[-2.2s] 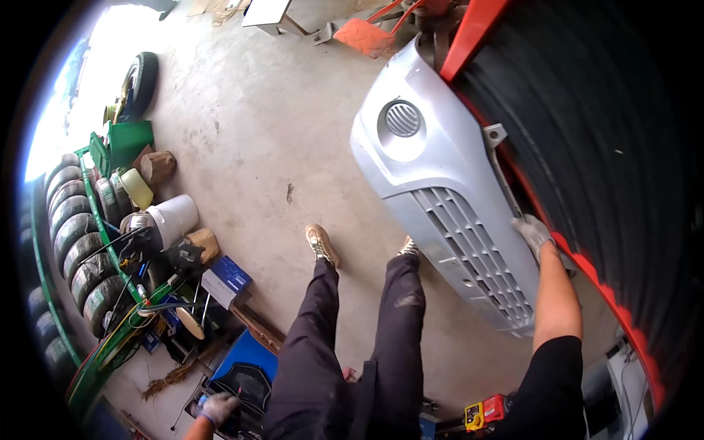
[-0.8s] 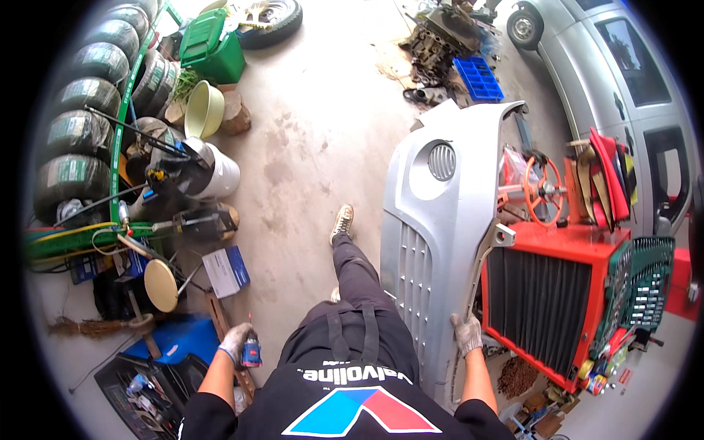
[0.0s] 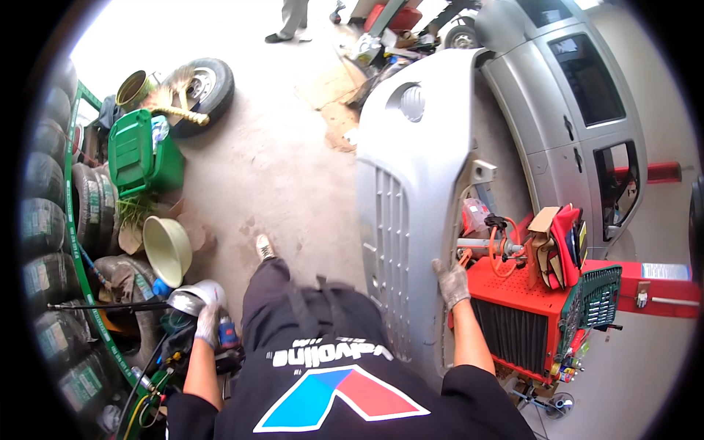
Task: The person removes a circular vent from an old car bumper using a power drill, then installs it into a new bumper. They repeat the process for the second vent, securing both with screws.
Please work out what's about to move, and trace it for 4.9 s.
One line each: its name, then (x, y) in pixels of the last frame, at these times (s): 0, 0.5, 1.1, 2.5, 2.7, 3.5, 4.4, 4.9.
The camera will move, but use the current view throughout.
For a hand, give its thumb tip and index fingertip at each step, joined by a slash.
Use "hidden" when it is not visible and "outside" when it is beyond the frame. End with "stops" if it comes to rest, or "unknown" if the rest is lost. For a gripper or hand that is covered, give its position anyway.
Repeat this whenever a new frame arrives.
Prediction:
old silver car bumper: (418, 242) (378, 140) (318, 82) (250, 0) outside outside outside outside
blue cordless power drill: (227, 331) (176, 276) (162, 163) (162, 6) outside hidden outside outside
left hand: (219, 307)/(224, 311) (172, 254)/(176, 254) (163, 145)/(164, 148) (165, 1)/(165, 4) outside outside outside outside
right hand: (434, 261)/(442, 255) (387, 155)/(406, 157) (325, 95)/(339, 94) (250, 2)/(252, 6) outside outside outside outside

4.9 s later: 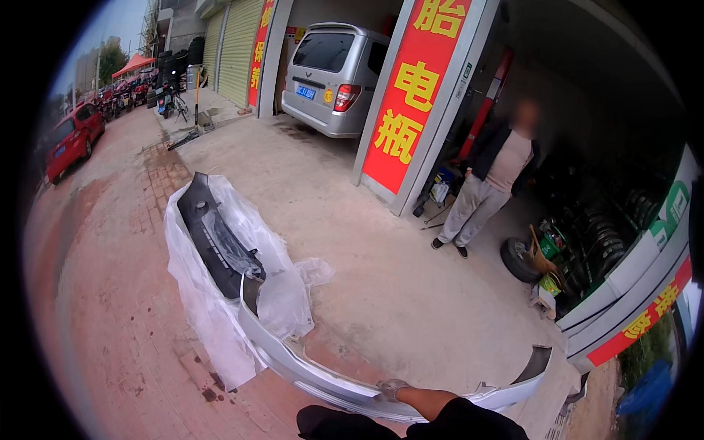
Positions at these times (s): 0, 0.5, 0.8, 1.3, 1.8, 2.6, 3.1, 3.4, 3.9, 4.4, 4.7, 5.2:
old silver car bumper: (357, 398) (262, 389) (222, 359) (199, 324) (230, 335) (233, 344) stops
blue cordless power drill: outside (171, 430) (113, 379) (88, 326) (111, 351) (130, 331) (144, 320) (135, 321) (134, 308) (145, 305) (141, 290) (124, 272)
left hand: outside (145, 381)/(150, 386) (116, 368)/(118, 374) (99, 325)/(98, 330) (116, 350)/(116, 355) (139, 328)/(139, 333) (151, 301)/(154, 310) (144, 298)/(146, 305) (138, 293)/(139, 298) (147, 289)/(148, 296) (144, 278)/(144, 285) (132, 264)/(133, 269)
right hand: (377, 401)/(382, 388) (267, 393)/(279, 389) (226, 380)/(241, 378) (202, 340)/(209, 337) (219, 356)/(221, 355) (174, 360)/(178, 361) (138, 326)/(153, 326) (124, 320)/(137, 322) (125, 302)/(137, 306) (135, 299)/(142, 304) (131, 282)/(139, 290) (117, 261)/(118, 265)

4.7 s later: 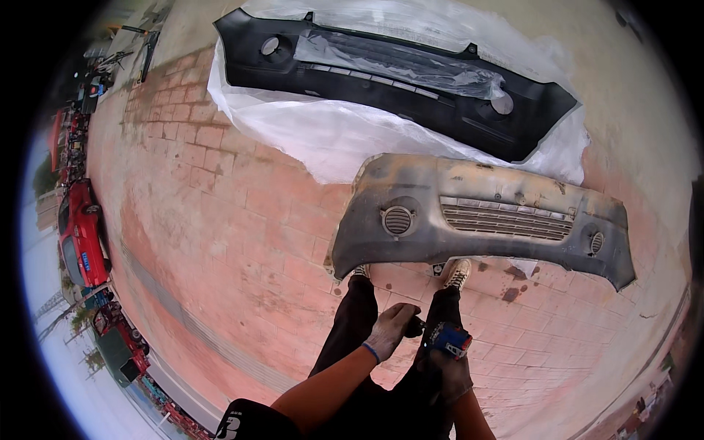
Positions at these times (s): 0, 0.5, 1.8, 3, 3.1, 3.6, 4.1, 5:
old silver car bumper: (504, 218) (504, 218) (504, 218) (504, 218) (504, 218) (493, 214) (494, 220) (528, 251)
blue cordless power drill: (448, 339) (352, 335) (388, 332) (369, 340) (357, 337) (303, 396) (316, 393) (331, 390)
left hand: (409, 307)/(418, 312) (333, 295)/(340, 298) (365, 296)/(370, 297) (370, 300)/(376, 316) (376, 305)/(379, 321) (308, 390)/(303, 392) (322, 407)/(331, 413) (331, 376)/(335, 375)
right hand: (428, 357)/(432, 337) (330, 346)/(333, 342) (369, 340)/(373, 330) (352, 349)/(364, 340) (353, 359)/(364, 346) (490, 253)/(484, 258) (490, 257)/(489, 256) (545, 293)/(545, 288)

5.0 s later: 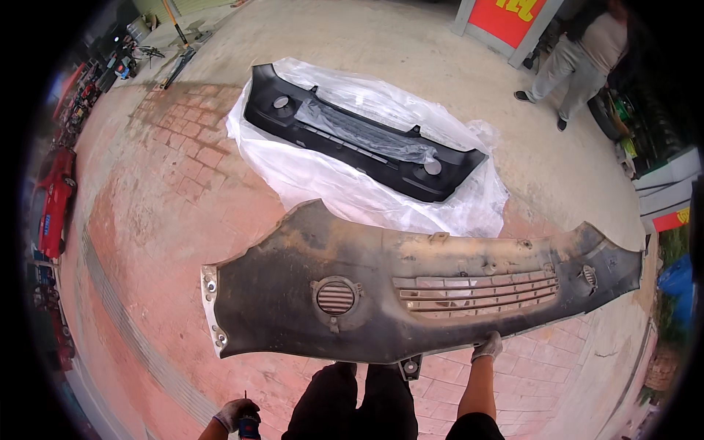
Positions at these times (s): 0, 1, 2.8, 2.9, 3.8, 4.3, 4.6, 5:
old silver car bumper: (468, 294) (487, 265) (352, 251) (351, 250) (366, 249) stops
blue cordless power drill: (249, 425) (265, 385) (252, 333) (254, 333) (293, 306) (338, 332) (363, 332) (362, 324)
left hand: (250, 408)/(255, 409) (266, 376)/(269, 374) (240, 312)/(248, 323) (241, 311)/(248, 321) (293, 281)/(297, 291) (327, 302)/(336, 307) (352, 324)/(352, 316) (348, 316)/(349, 313)
right hand: (490, 330)/(489, 327) (475, 322)/(486, 312) (397, 228)/(395, 226) (396, 227)/(395, 226) (373, 310)/(372, 307) (331, 340)/(331, 331) (348, 345)/(351, 336) (348, 334)/(352, 327)

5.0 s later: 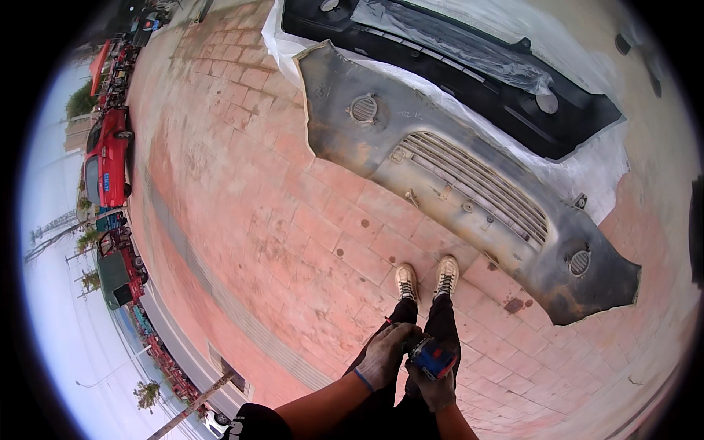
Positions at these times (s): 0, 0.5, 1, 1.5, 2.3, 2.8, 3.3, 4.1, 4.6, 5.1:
old silver car bumper: (471, 189) (471, 189) (471, 189) (471, 189) (471, 189) (471, 189) (373, 67) (376, 66) (377, 63) (420, 138)
blue cordless power drill: (433, 356) (372, 308) (283, 217) (307, 152) (310, 137) (316, 151) (344, 140) (365, 119) (366, 121) (373, 133)
white plastic wrapping sheet: (451, 104) (451, 104) (451, 104) (451, 104) (304, 69) (304, 48) stops
left hand: (415, 343)/(418, 333) (334, 257)/(351, 262) (272, 174)/(283, 181) (291, 96)/(289, 102) (284, 119)/(284, 120) (289, 106)/(289, 109) (307, 63)/(313, 62) (305, 73)/(313, 68) (308, 73)/(311, 64) (366, 114)/(373, 113)
right hand: (408, 367)/(418, 353) (349, 324)/(362, 308) (258, 219)/(267, 217) (292, 151)/(305, 149) (300, 131)/(306, 132) (303, 143)/(307, 147) (330, 133)/(335, 136) (352, 119)/(367, 125) (353, 122)/(370, 124) (364, 132)/(374, 133)

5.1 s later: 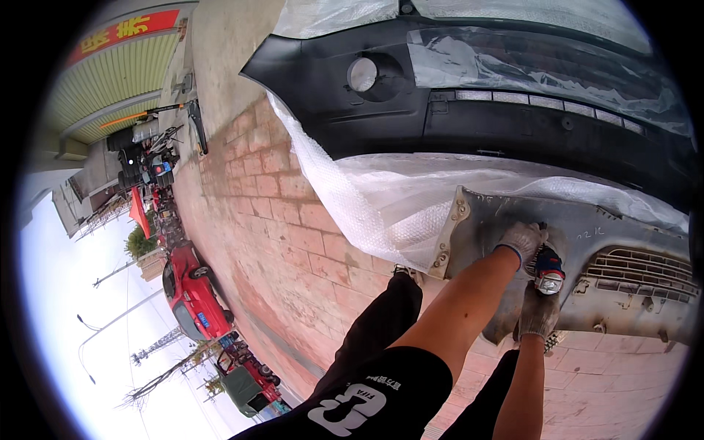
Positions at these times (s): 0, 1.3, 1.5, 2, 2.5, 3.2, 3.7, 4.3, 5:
blue cordless power drill: (549, 271) (518, 314) (518, 311) (515, 309) (497, 307) (499, 296) (497, 297) (541, 317) (544, 316)
left hand: (530, 246)/(535, 234) (499, 273)/(505, 267) (498, 276)/(506, 265) (498, 277)/(507, 264) (500, 276)/(508, 266) (500, 268)/(503, 267) (512, 263)/(510, 269) (509, 271)/(508, 281) (511, 272)/(509, 283)
right hand: (540, 277)/(548, 267) (500, 319)/(510, 313) (499, 316)/(512, 310) (498, 313)/(508, 306) (486, 317)/(514, 303) (485, 308)/(515, 297) (487, 312)/(517, 297) (522, 319)/(546, 313) (528, 317)/(539, 311)

